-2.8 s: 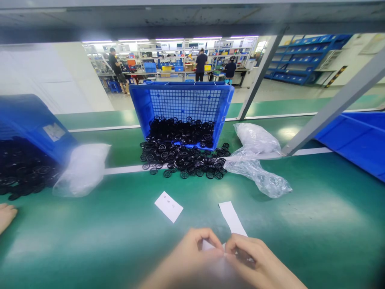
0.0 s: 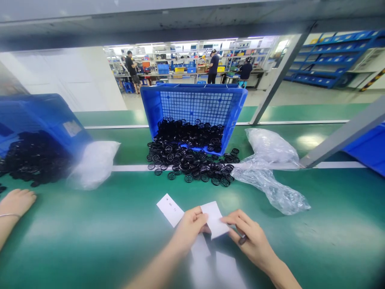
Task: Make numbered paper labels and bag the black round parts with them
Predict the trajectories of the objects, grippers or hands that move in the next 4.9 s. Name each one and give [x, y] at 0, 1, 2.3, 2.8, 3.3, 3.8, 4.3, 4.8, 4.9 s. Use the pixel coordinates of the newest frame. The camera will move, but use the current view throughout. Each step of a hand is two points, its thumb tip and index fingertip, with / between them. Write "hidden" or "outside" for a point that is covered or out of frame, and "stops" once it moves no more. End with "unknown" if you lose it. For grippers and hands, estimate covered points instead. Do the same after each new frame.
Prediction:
black pen: [241, 238] [237, 231] [253, 240] [238, 240] [230, 240] [249, 226] [259, 226] [240, 230] [238, 230]
paper label marked 8: [214, 219] [217, 218] [225, 228] [214, 233] [211, 234] [226, 226] [212, 227] [212, 218] [212, 219]
left hand: [214, 213]/[217, 215] [218, 220]/[221, 223] [220, 224]/[217, 232] [216, 232]/[216, 239] [215, 231]/[215, 238] [203, 214]/[205, 214] [205, 215]/[203, 225] [204, 211]/[205, 220] [205, 213]/[206, 221]
right hand: [228, 226]/[220, 223] [223, 224]/[228, 232] [232, 223]/[232, 232] [222, 229]/[222, 231] [220, 230]/[221, 235] [237, 218]/[239, 226] [242, 218]/[246, 228] [224, 222]/[224, 224] [223, 222]/[222, 222]

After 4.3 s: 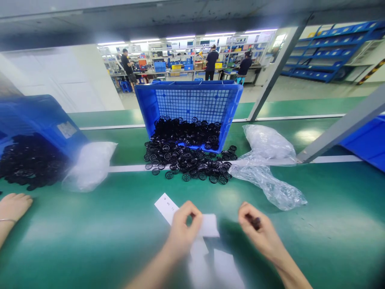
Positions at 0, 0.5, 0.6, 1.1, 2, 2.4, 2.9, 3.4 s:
black pen: [254, 222] [237, 226] [235, 227] [243, 228] [236, 239] [236, 240] [238, 226] [262, 225]
paper label marked 8: [208, 226] [208, 216] [208, 217] [218, 231] [215, 246] [213, 246] [206, 231] [192, 215]
paper label marked 8: hidden hidden hidden hidden hidden hidden [222, 231] [234, 217]
left hand: [201, 214]/[199, 224] [200, 210]/[201, 218] [201, 211]/[203, 219] [210, 220]/[218, 217] [216, 239]/[216, 239] [217, 232]/[213, 235] [210, 217]/[206, 222] [195, 203]/[194, 210]
right hand: [238, 215]/[242, 224] [220, 220]/[220, 221] [219, 220]/[218, 220] [222, 223]/[225, 230] [219, 238]/[224, 247] [217, 235]/[222, 244] [221, 223]/[226, 232] [237, 213]/[240, 223]

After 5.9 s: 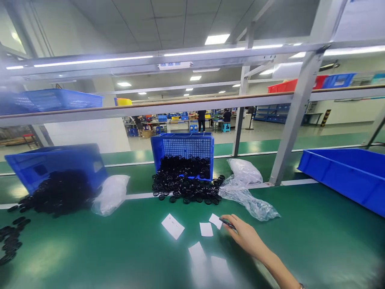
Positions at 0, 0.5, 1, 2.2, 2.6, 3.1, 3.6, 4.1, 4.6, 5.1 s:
black pen: [228, 224] [217, 220] [222, 211] [217, 218] [214, 222] [219, 219] [235, 220] [231, 221] [233, 225] [256, 222]
paper label marked 8: [206, 230] [206, 230] [206, 230] [206, 230] [206, 230] [206, 230] [206, 230] [206, 230] [206, 230] [200, 224]
paper label marked 8: [215, 221] [215, 221] [215, 221] [215, 221] [215, 221] [215, 221] [215, 221] [215, 221] [218, 221] [240, 217]
right hand: [226, 225]/[222, 223] [210, 219]/[210, 239] [219, 211]/[215, 203] [208, 214]/[207, 219] [206, 218]/[207, 224] [209, 215]/[211, 221] [224, 215]/[226, 221] [222, 217]/[224, 223] [225, 219]/[222, 217] [245, 220]/[241, 217]

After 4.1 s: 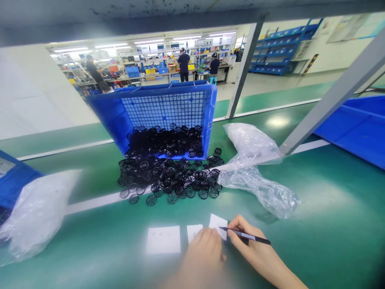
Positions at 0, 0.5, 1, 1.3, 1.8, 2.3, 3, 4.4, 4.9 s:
black pen: [245, 235] [250, 246] [282, 230] [277, 288] outside [264, 259] [258, 244] [256, 239] hidden
paper label marked 8: [194, 233] [194, 233] [194, 230] [185, 228] stops
paper label marked 8: [218, 225] [220, 225] [249, 212] stops
paper label marked 2: outside outside outside outside outside [203, 266] [205, 253] stops
paper label marked 2: hidden hidden outside outside outside [234, 251] [236, 241] [239, 239] [239, 239]
left hand: [224, 255]/[222, 236] [217, 256]/[218, 238] [190, 262]/[194, 249] [181, 258]/[185, 247] outside outside/[198, 284] outside/[203, 286] outside/[204, 281] outside/[209, 271]
right hand: [230, 229]/[233, 237] [236, 235]/[229, 226] [264, 226]/[255, 217] [252, 270]/[240, 263] outside [244, 252]/[246, 242] [242, 242]/[243, 229] [241, 238]/[236, 221] unknown

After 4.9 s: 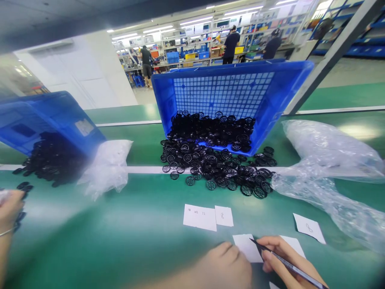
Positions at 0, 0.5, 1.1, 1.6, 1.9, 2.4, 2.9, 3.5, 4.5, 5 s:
black pen: hidden hidden [290, 282] [287, 282] [286, 282] [285, 281] [288, 283] outside outside outside
paper label marked 2: [247, 247] [247, 247] [247, 247] [247, 247] [247, 247] [247, 247] [247, 247] [247, 247] [240, 239] [225, 225]
paper label marked 2: [293, 246] [293, 246] [293, 246] [293, 246] [293, 246] [293, 246] [293, 246] [293, 246] [317, 255] [328, 249]
left hand: [248, 283]/[245, 264] [247, 283]/[245, 267] [254, 281]/[250, 266] [252, 281]/[248, 267] [249, 280]/[249, 267] [248, 281]/[247, 268] [249, 281]/[248, 268] outside/[278, 278] [244, 263]/[251, 260] unknown

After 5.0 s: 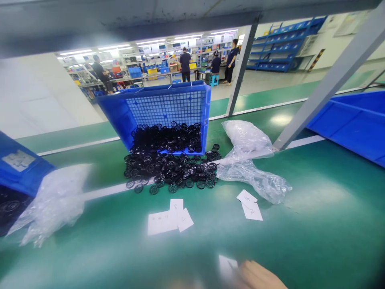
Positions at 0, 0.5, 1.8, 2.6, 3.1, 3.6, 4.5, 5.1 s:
black pen: [278, 249] [279, 249] [243, 248] [238, 252] [226, 249] [235, 258] [246, 251] [235, 254]
blank white paper slip: hidden [216, 259] [217, 243] [213, 242] [205, 264] [205, 267] [218, 228] [214, 233]
blank white paper slip: [229, 268] [260, 244] [255, 238] stops

